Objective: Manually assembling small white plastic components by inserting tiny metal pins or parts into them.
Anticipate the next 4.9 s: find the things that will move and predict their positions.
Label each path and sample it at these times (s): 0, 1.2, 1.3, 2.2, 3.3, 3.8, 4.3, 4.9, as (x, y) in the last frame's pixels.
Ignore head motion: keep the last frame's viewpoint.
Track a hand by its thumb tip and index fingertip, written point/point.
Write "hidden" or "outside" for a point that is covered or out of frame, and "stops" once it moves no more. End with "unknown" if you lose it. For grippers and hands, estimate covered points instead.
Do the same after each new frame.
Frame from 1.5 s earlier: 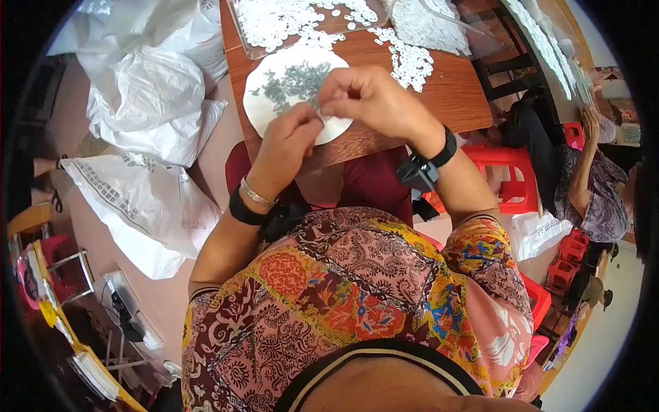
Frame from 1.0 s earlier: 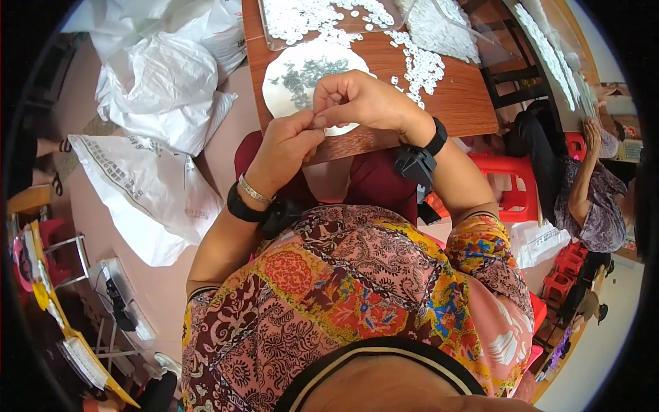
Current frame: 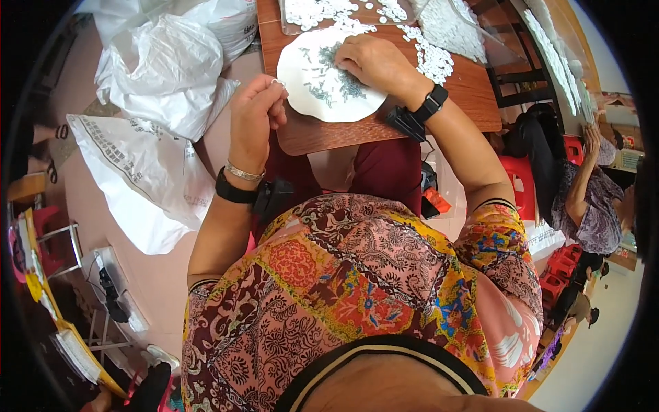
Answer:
small white plastic base: (278, 82) (322, 80) (339, 79) (370, 84) (356, 86) (316, 80) (315, 78) (370, 68)
left hand: (276, 85)/(283, 96) (319, 80)/(325, 95) (338, 84)/(339, 98) (366, 90)/(359, 98) (356, 96)/(351, 112) (313, 81)/(313, 98) (313, 81)/(316, 96) (367, 69)/(367, 85)
right hand: (344, 63)/(346, 62) (356, 67)/(350, 69) (363, 63)/(356, 67) (378, 76)/(377, 85) (359, 88)/(364, 93) (379, 17)/(384, 17) (377, 26)/(382, 20) (405, 51)/(393, 40)

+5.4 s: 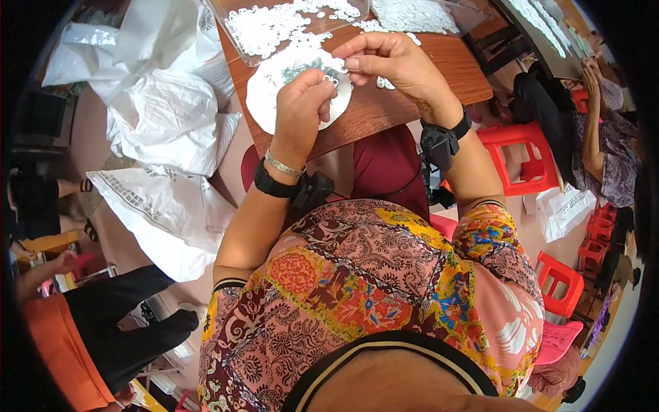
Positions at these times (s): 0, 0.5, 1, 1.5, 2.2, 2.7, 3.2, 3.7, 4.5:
small white plastic base: (331, 80) (336, 84) (338, 86) (339, 90) (334, 89) (334, 99) (328, 104) stops
white oval plastic cover: (340, 65) (342, 73) (348, 68) (345, 78) (335, 82) (335, 94) (329, 100) stops
left hand: (327, 82)/(330, 98) (334, 87)/(337, 103) (336, 89)/(339, 105) (337, 93)/(340, 108) (329, 89)/(339, 105) (323, 91)/(337, 108) (312, 96)/(326, 111) (314, 98)/(327, 115) (310, 96)/(322, 115)
right hand: (349, 64)/(337, 58) (353, 68)/(338, 66) (357, 63)/(345, 61) (355, 72)/(343, 71) (339, 100)/(331, 80) (341, 104)/(328, 85) (335, 108)/(322, 87) (333, 112)/(322, 97) (330, 111)/(318, 90)

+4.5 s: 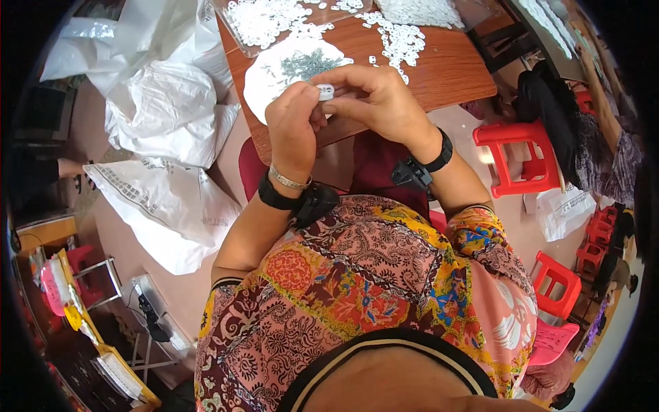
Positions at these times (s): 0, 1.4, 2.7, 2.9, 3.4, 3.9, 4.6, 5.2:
small white plastic base: hidden hidden (324, 102) (323, 105) (292, 102) (292, 102) (247, 89) (245, 84)
left hand: (308, 87)/(320, 107) (284, 93)/(303, 102) (313, 101)/(320, 112) (312, 105)/(317, 114) (288, 104)/(292, 112) (289, 105)/(291, 112) (245, 90)/(250, 95) (242, 88)/(249, 93)
right hand: (329, 103)/(316, 81) outside (333, 110)/(329, 99) (333, 109)/(329, 99) (397, 62)/(397, 56) (366, 45)/(364, 38) (325, 32)/(318, 32) (290, 78)/(292, 75)

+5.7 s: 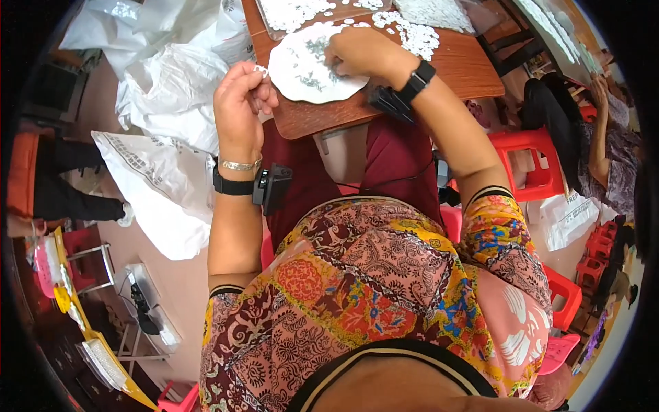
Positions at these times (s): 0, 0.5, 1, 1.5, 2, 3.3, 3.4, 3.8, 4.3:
small white plastic base: (262, 71) (293, 81) (304, 69) (324, 70) (321, 74) (319, 77) (318, 77) (320, 78) (318, 73)
left hand: (256, 71)/(263, 76) (286, 79)/(290, 86) (303, 71)/(306, 80) (322, 71)/(325, 80) (317, 77)/(320, 86) (319, 80)/(322, 88) (319, 79)/(321, 89) (320, 80)/(322, 91) (315, 76)/(318, 85)
right hand: (339, 64)/(334, 61) (324, 58)/(330, 58) (339, 51)/(342, 59) (335, 56)/(335, 69) (333, 60)/(336, 72) (330, 67)/(337, 73) (329, 68)/(336, 74) (328, 68)/(330, 73) (332, 61)/(331, 67)

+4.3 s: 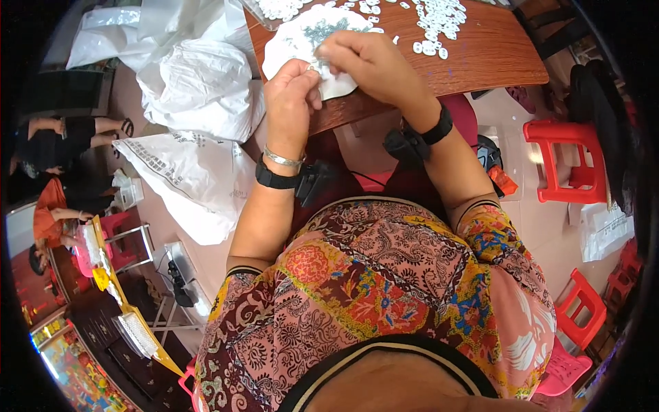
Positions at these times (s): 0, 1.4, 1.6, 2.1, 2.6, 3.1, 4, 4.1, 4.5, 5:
small white plastic base: (313, 67) (296, 41) (304, 41) (317, 42) (326, 45) (333, 47) (345, 52) stops
white oval plastic cover: hidden (420, 46) (413, 42) (333, 46) (337, 54) (347, 52) (355, 36) (353, 36) (350, 44) (347, 47)
left hand: (310, 71)/(315, 81) (287, 43)/(295, 51) (298, 43)/(306, 53) (309, 44)/(319, 53) (315, 43)/(325, 50) (324, 49)/(333, 54) (341, 54)/(345, 61) stops
right hand: (327, 52)/(330, 57) (422, 45)/(422, 36) (416, 45)/(417, 37) (345, 54)/(332, 39) (345, 56)/(338, 47) (353, 51)/(343, 40) (366, 39)/(359, 30) (365, 39)/(359, 30) (361, 44)/(354, 36) (356, 50)/(349, 42)

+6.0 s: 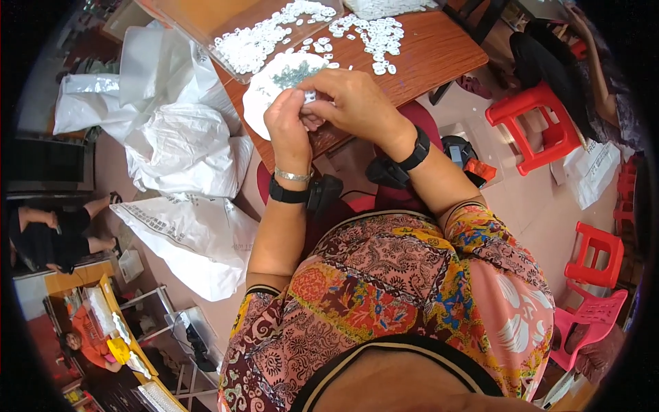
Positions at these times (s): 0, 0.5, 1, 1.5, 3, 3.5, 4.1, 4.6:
small white plastic base: (308, 100) (312, 102) (314, 101) (306, 100) (301, 98) (302, 95) (298, 113) (296, 110)
white oval plastic cover: (309, 96) (313, 99) (315, 98) (307, 96) (301, 94) (303, 90) (272, 88) (283, 90)
left hand: (296, 90)/(313, 97) (300, 97)/(315, 106) (301, 95)/(316, 105) (291, 92)/(307, 105) (284, 91)/(302, 100) (291, 96)/(301, 106) (267, 92)/(279, 108) (271, 95)/(286, 107)
right hand: (310, 104)/(304, 87) (312, 105)/(308, 92) (314, 103)/(307, 92) (306, 108)/(305, 90) (305, 108)/(297, 88) (306, 103)/(313, 97) (300, 119)/(303, 120) (302, 108)/(306, 115)

